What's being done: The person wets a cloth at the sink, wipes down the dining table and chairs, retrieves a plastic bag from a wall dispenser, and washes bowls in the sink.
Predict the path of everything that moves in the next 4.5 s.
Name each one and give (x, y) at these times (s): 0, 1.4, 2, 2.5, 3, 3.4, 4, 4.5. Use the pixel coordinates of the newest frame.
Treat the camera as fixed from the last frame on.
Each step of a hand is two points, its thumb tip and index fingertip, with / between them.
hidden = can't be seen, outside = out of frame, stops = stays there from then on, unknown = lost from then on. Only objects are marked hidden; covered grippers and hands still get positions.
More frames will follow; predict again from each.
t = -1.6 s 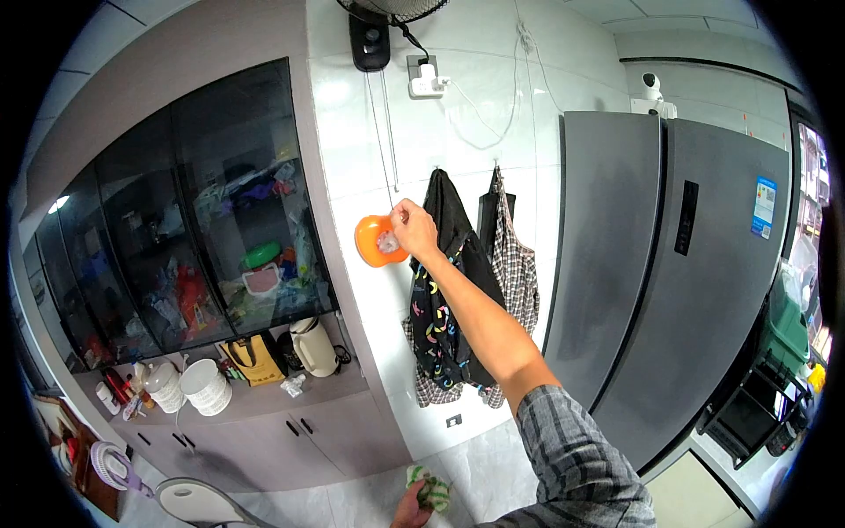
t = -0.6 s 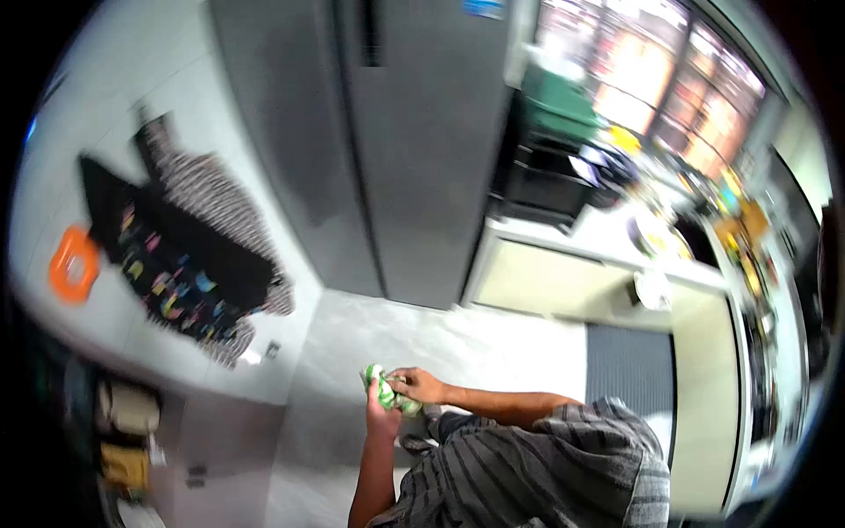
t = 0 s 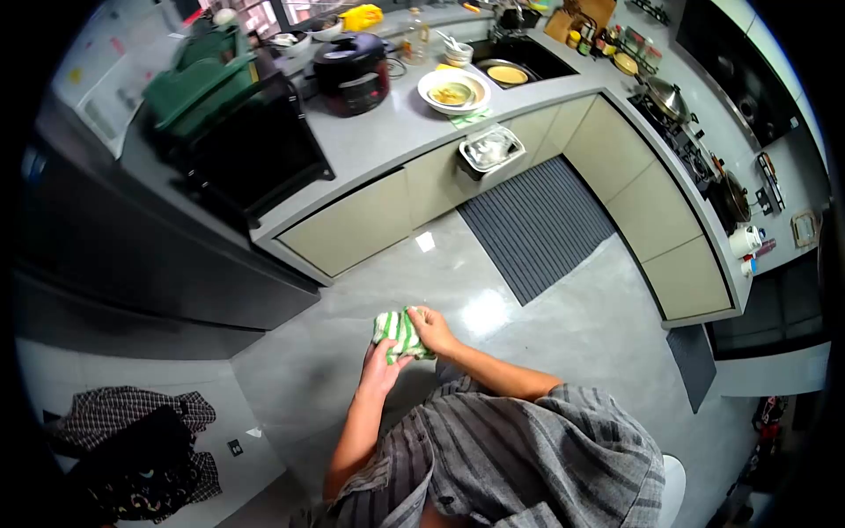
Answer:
green and white striped cloth: (400, 334) (547, 96) (539, 81) (570, 73) (578, 71) stops
yellow bowl: (507, 75) (507, 75) (507, 75) (507, 75) (507, 75) (506, 77) (504, 62) (505, 45)
left hand: (393, 340)/(396, 328) (531, 89)/(525, 87) (518, 98)/(516, 98) (518, 97)/(515, 98) (512, 76)/(505, 80) (504, 88)/(504, 92) (501, 72)/(499, 74) (500, 53)/(499, 55)
right hand: (408, 309)/(403, 320) (563, 91)/(563, 96) (538, 88)/(534, 76) (569, 78)/(566, 67) (580, 72)/(577, 65) stops

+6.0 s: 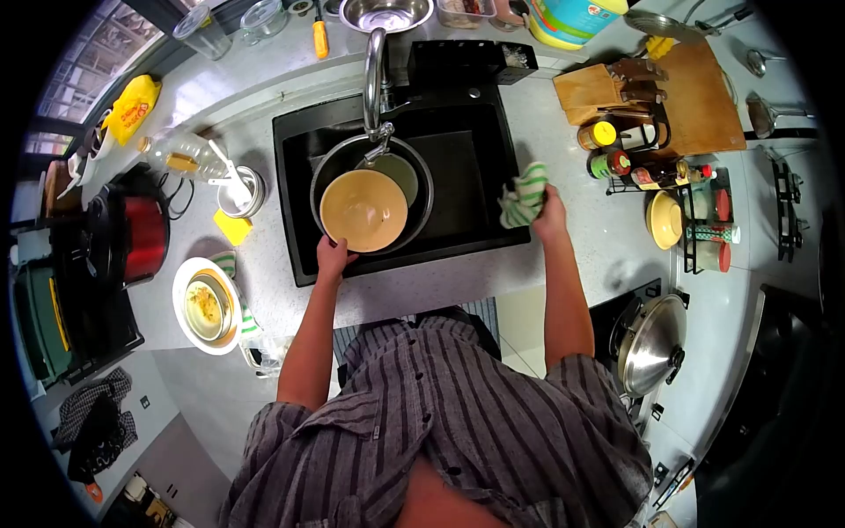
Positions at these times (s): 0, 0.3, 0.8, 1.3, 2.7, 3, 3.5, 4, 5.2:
green and white striped cloth: (524, 197) (435, 146) (412, 149) (411, 156) hidden hidden (391, 153) (382, 165) (446, 174)
yellow bowl: (363, 210) (369, 209) (380, 197) (393, 193) (382, 186) stops
left hand: (344, 237)/(344, 234) (349, 237)/(349, 234) (361, 221)/(360, 220) (368, 212)/(366, 209) (368, 161)/(382, 161) (359, 159)/(375, 155) (369, 155)/(382, 158) (356, 155)/(372, 152) (439, 151)/(431, 154)
right hand: (545, 182)/(530, 176) (423, 113)/(431, 102) (396, 109)/(402, 104) (404, 137)/(414, 124) (365, 167)/(362, 159) (370, 160)/(370, 167) (386, 148)/(382, 135) (375, 132)/(376, 135) (460, 195)/(461, 194)

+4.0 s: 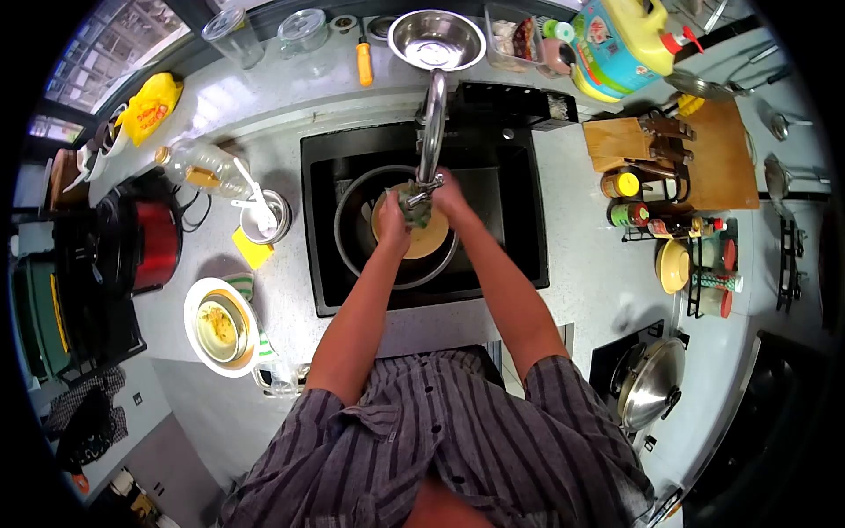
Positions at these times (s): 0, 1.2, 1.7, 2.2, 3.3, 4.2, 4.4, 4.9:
green and white striped cloth: (416, 205) (496, 238) (633, 183) (660, 127) (687, 76) (480, 251) (449, 243) (417, 240)
left hand: (390, 191)/(405, 189) (498, 221)/(487, 220) (641, 128)/(637, 144) (695, 97)/(676, 88) (679, 49)/(697, 38) (461, 227)/(480, 225) (438, 231)/(454, 230) (411, 225)/(428, 220)
right hand: (414, 172)/(413, 173) (504, 256)/(505, 255) (651, 182)/(630, 159) (655, 146)/(654, 129) (712, 79)/(706, 61) (489, 251)/(482, 235) (444, 229)/(438, 219) (410, 254)/(414, 233)

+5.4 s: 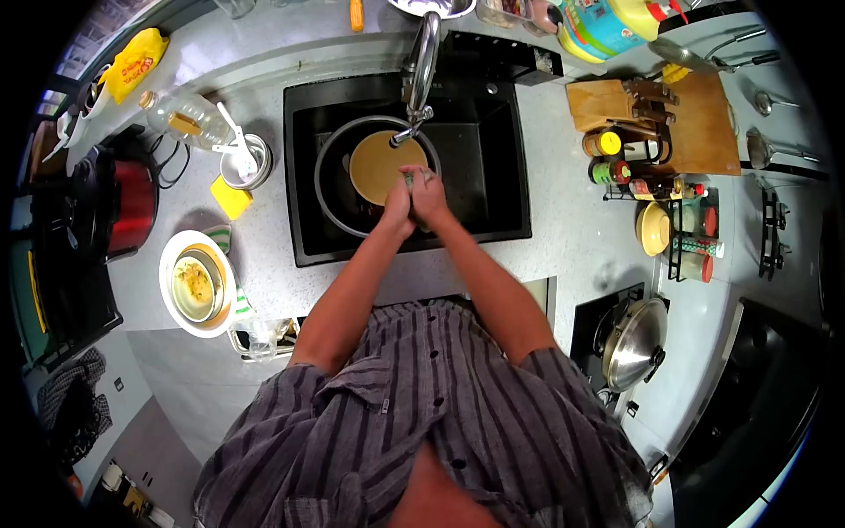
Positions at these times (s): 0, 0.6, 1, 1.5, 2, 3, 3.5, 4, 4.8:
green and white striped cloth: (415, 182) (404, 185) (406, 186) (417, 197) (490, 165) (493, 152) (495, 144) (501, 175) (489, 154)
yellow bowl: (385, 166) (385, 166) (385, 166) (385, 166) (389, 171) (402, 172) (429, 166) (397, 173) (427, 165)
left hand: (399, 176)/(420, 173) (389, 180)/(404, 167) (392, 170)/(410, 171) (386, 175)/(387, 181) (364, 182)/(356, 185) (369, 189)/(370, 186) (394, 151)/(389, 149) (363, 171)/(366, 167) (398, 153)/(392, 151)
right hand: (406, 177)/(400, 171) (403, 184)/(398, 174) (401, 179)/(393, 173) (440, 169)/(420, 173) (511, 141)/(499, 144) (419, 110)/(416, 100) (491, 113)/(491, 103) (506, 140)/(502, 134) (480, 119)/(477, 115)

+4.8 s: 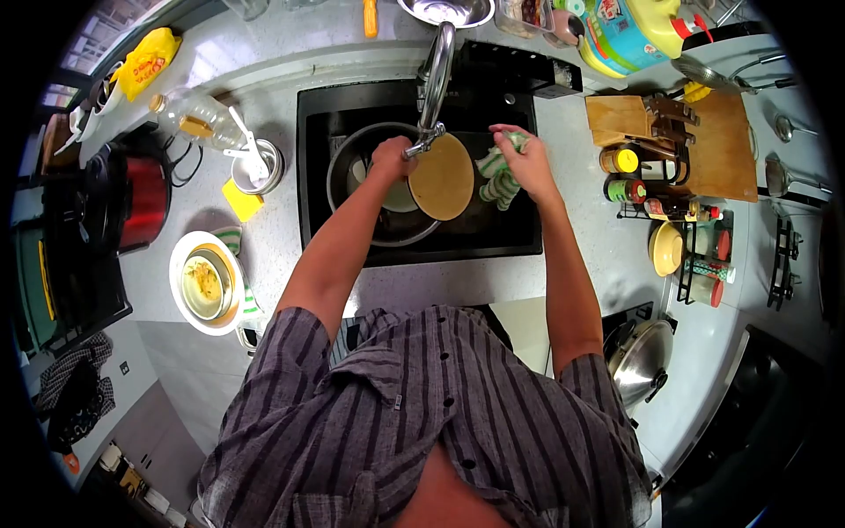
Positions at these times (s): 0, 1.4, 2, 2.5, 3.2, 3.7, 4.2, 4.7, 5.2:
green and white striped cloth: (502, 172) (418, 199) (386, 245) (409, 240) (396, 241) (412, 223) (379, 246) (392, 245) (386, 196)
yellow bowl: (440, 176) (377, 214) (397, 205) (393, 222) (394, 208) (384, 197) (400, 200) (385, 198) (418, 214)
left hand: (410, 163)/(405, 161) (357, 241)/(353, 219) (369, 223)/(376, 215) (367, 241)/(360, 210) (360, 211)/(356, 185) (355, 205)/(348, 184) (361, 208)/(356, 191) (350, 204)/(349, 186) (395, 233)/(395, 208)
right hand: (494, 135)/(491, 130) (424, 195)/(410, 186) (387, 241)/(388, 233) (416, 270)/(404, 251) (395, 258)/(384, 244) (404, 245)/(388, 232) (394, 250)/(378, 237) (406, 256)/(384, 241) (386, 207)/(381, 188)

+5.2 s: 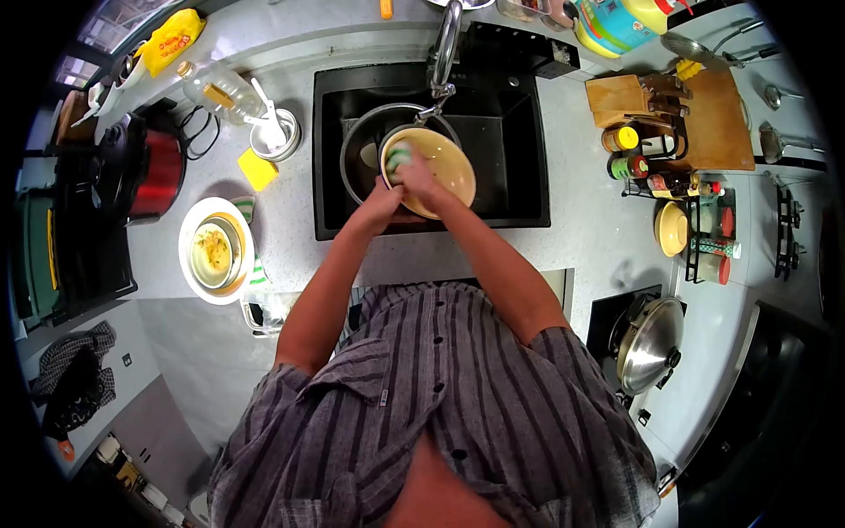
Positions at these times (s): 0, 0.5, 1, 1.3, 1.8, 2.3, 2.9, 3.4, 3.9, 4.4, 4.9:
green and white striped cloth: (399, 160) (430, 163) (430, 211) (424, 162) (367, 138) (349, 133) (371, 151) (371, 148) (428, 203) (534, 247) hidden
yellow bowl: (430, 173) (418, 171) (400, 186) (382, 179) (360, 190) (353, 163) (324, 150) (368, 183) (381, 151) (414, 152) (418, 156)
left hand: (408, 191)/(408, 170) (397, 183)/(393, 164) (360, 179)/(354, 156) (372, 191)/(366, 193) (335, 155)/(359, 173) (314, 154)/(346, 167) (278, 164)/(300, 141) (327, 167)/(358, 172) (335, 142)/(360, 139) (397, 131)/(400, 133) (390, 129)/(402, 136)
right hand: (399, 169)/(394, 153) (411, 180)/(410, 153) (437, 218)/(418, 208) (418, 173)/(407, 154) (347, 173)/(345, 137) (337, 179)/(330, 144) (358, 174)/(353, 140) (376, 133)/(360, 131) (443, 183)/(434, 173) (545, 235)/(540, 230) (441, 84)/(439, 66)

